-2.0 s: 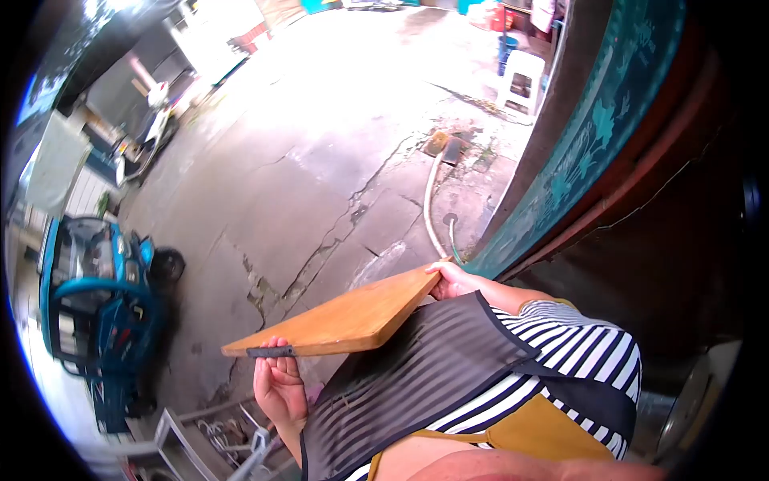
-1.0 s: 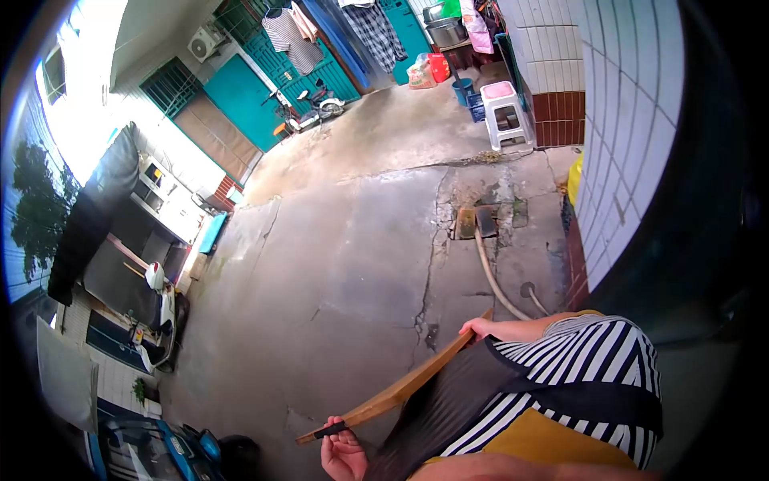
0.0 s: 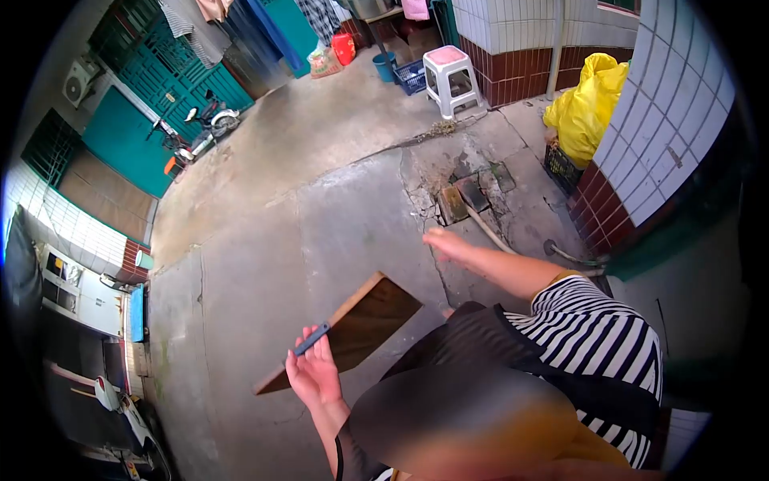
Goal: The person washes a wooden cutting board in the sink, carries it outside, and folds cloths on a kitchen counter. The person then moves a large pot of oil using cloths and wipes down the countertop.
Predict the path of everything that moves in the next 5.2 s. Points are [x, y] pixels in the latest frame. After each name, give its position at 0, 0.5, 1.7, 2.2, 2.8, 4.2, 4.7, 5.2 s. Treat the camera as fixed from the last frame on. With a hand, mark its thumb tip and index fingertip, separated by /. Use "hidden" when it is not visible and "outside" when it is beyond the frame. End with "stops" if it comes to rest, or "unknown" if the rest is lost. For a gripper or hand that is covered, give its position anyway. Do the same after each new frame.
wooden cutting board: [354, 327] [275, 259] [413, 116] [431, 97] [438, 76] [454, 62] stops
left hand: [289, 350]/[300, 335] [228, 242]/[236, 239] [340, 106]/[354, 116] [372, 66]/[382, 69] [403, 51]/[407, 51] [424, 74]/[422, 78] [359, 119]/[358, 119] [422, 62]/[431, 65]
right hand: [424, 237]/[428, 232] [304, 207]/[322, 229] [381, 64]/[381, 66] [412, 38]/[414, 42] [417, 53]/[421, 58] [368, 127]/[371, 141] [337, 182]/[347, 194] [290, 105]/[300, 112]

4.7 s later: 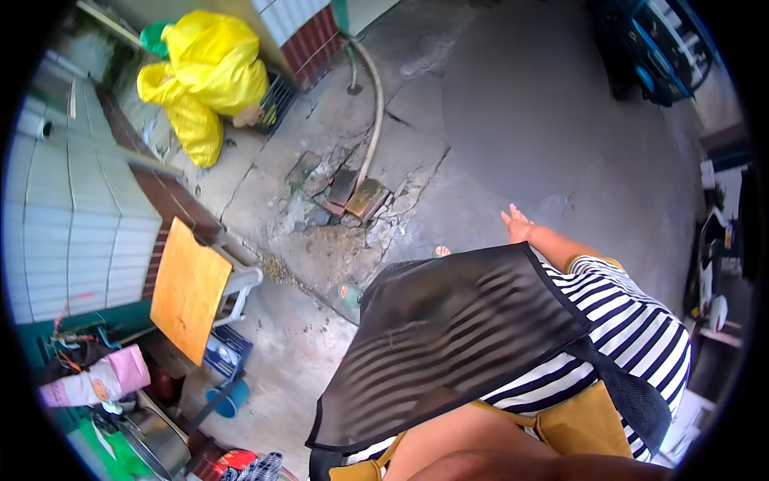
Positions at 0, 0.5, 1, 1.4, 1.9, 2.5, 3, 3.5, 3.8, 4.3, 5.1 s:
left hand: [352, 356]/[351, 359] [297, 165]/[289, 160] unknown
right hand: [504, 240]/[502, 220] [633, 42]/[623, 30] unknown

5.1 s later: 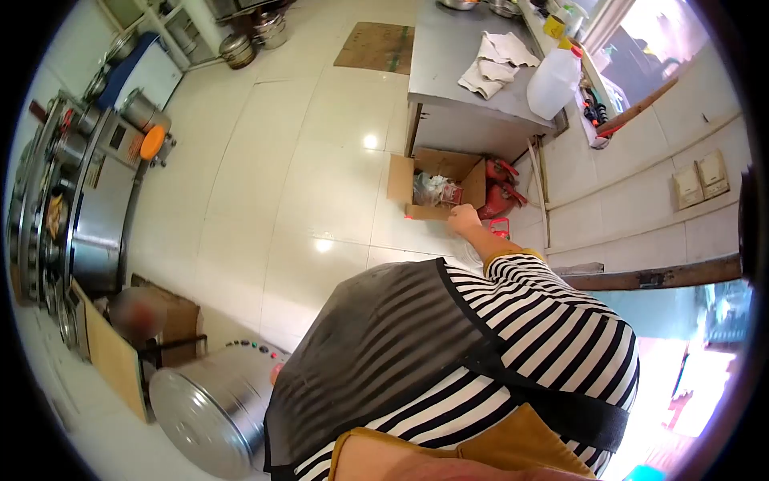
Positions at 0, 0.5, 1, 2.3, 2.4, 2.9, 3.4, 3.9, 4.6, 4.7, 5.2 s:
small folded white cloth: [496, 71] [496, 71] [496, 71] [496, 71] [496, 71] [496, 71] [496, 71] [496, 71] [496, 71] [496, 71] [471, 61]
white scalloped cloth: [509, 49] [509, 49] [509, 49] [508, 45] [508, 43] outside [462, 4] outside outside outside [454, 5]
left hand: [282, 363]/[283, 360] [273, 239]/[274, 236] [250, 175]/[251, 177] [327, 42]/[325, 46] [339, 35]/[337, 38] outside/[447, 6] [445, 4]/[451, 9] [443, 5]/[456, 4] outside outside [435, 4]/[442, 5]
right hand: [450, 219]/[451, 214] [478, 124]/[487, 127] [484, 80]/[495, 95] [517, 66]/[521, 80] [515, 63]/[521, 75] outside [463, 20]/[468, 23] [460, 4]/[457, 9] [469, 77]/[477, 92] [468, 76]/[471, 88] [456, 58]/[472, 59]

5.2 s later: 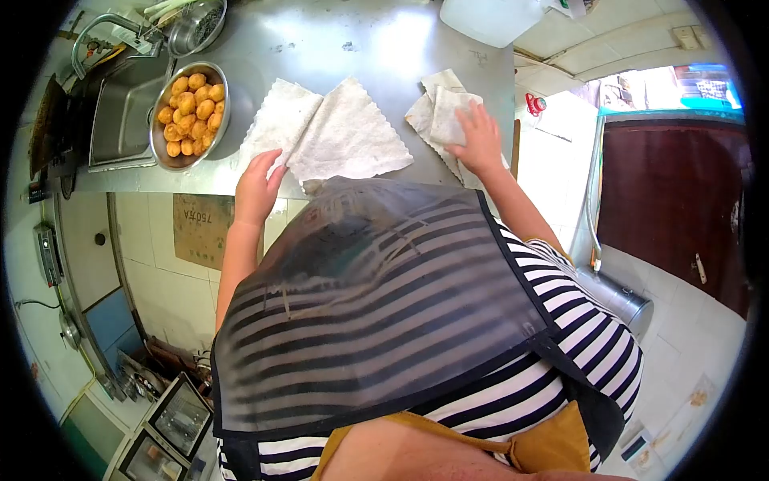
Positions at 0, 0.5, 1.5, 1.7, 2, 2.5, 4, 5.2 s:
small folded white cloth: [454, 117] [460, 69] [351, 73] [351, 73] [341, 78] hidden [421, 89] [421, 83]
white scalloped cloth: [280, 123] [275, 125] [266, 128] [267, 133] [255, 133] [255, 88] [305, 138] [313, 123]
large stained beige cloth: [428, 120] [428, 120] [425, 46] outside [340, 14] stops
right hand: [452, 142]/[460, 116] [492, 64]/[478, 61] [436, 21]/[441, 10] outside [317, 72]/[334, 87] [299, 54]/[296, 50] [446, 86]/[444, 73] [369, 144]/[350, 124]

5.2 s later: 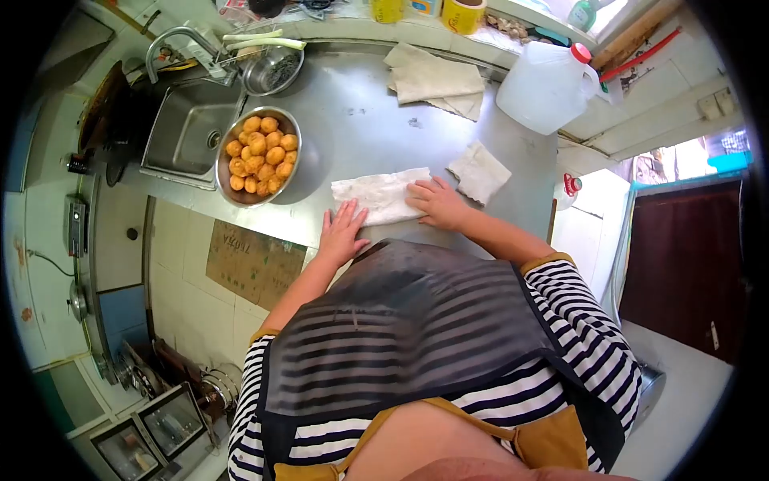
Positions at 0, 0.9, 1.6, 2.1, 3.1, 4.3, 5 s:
white scalloped cloth: [381, 196] [397, 141] [399, 126] [399, 126] hidden hidden hidden
off-white cloth: [435, 76] [435, 76] [425, 76] [415, 154] [388, 140] stops
large stained beige cloth: [458, 103] [458, 103] [458, 103] [458, 103] [422, 64] [392, 211] [394, 219]
left hand: [364, 240]/[365, 210] [348, 142]/[341, 131] [393, 127]/[382, 103] [380, 156]/[385, 145] [388, 117]/[384, 114] [334, 214]/[336, 210] [343, 228]/[344, 220]
right hand: [424, 219]/[410, 199] [451, 111]/[462, 111] [451, 72]/[461, 60] [469, 133]/[462, 130] [434, 60]/[441, 49] [449, 187]/[435, 166] [441, 207]/[437, 172]

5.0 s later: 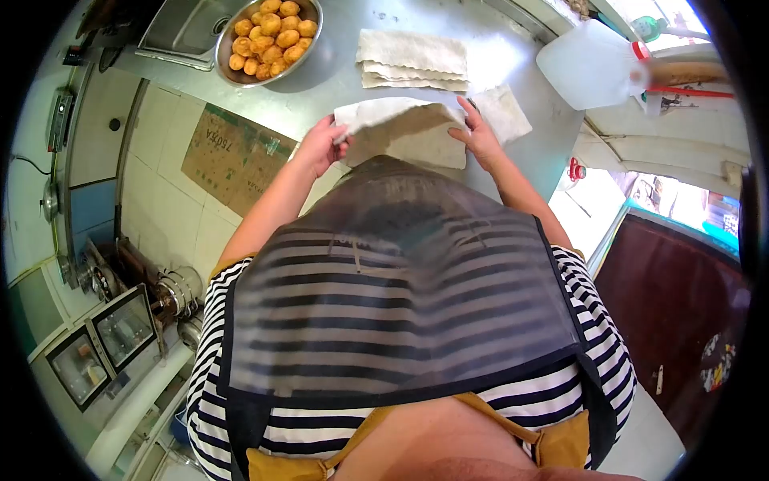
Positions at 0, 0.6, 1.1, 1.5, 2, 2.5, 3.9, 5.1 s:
small folded white cloth: [502, 114] [502, 114] [502, 114] [502, 114] [502, 114] [471, 123] [279, 272] [264, 220]
large stained beige cloth: [402, 130] [405, 134] [413, 50] [415, 54] [478, 0] [474, 5] [475, 13] outside
left hand: [344, 126]/[347, 119] [353, 137]/[339, 132] [357, 54]/[344, 41] [376, 65]/[364, 60] [433, 11]/outside [336, 127]/[337, 121] [290, 274]/[288, 270] [259, 224]/[242, 197]
right hand: [455, 134]/[460, 99] [465, 133]/[469, 109] [473, 64]/[475, 37] [454, 66]/[476, 63] [513, 41]/[535, 33] [475, 130]/[479, 116] [517, 26]/[534, 25] outside

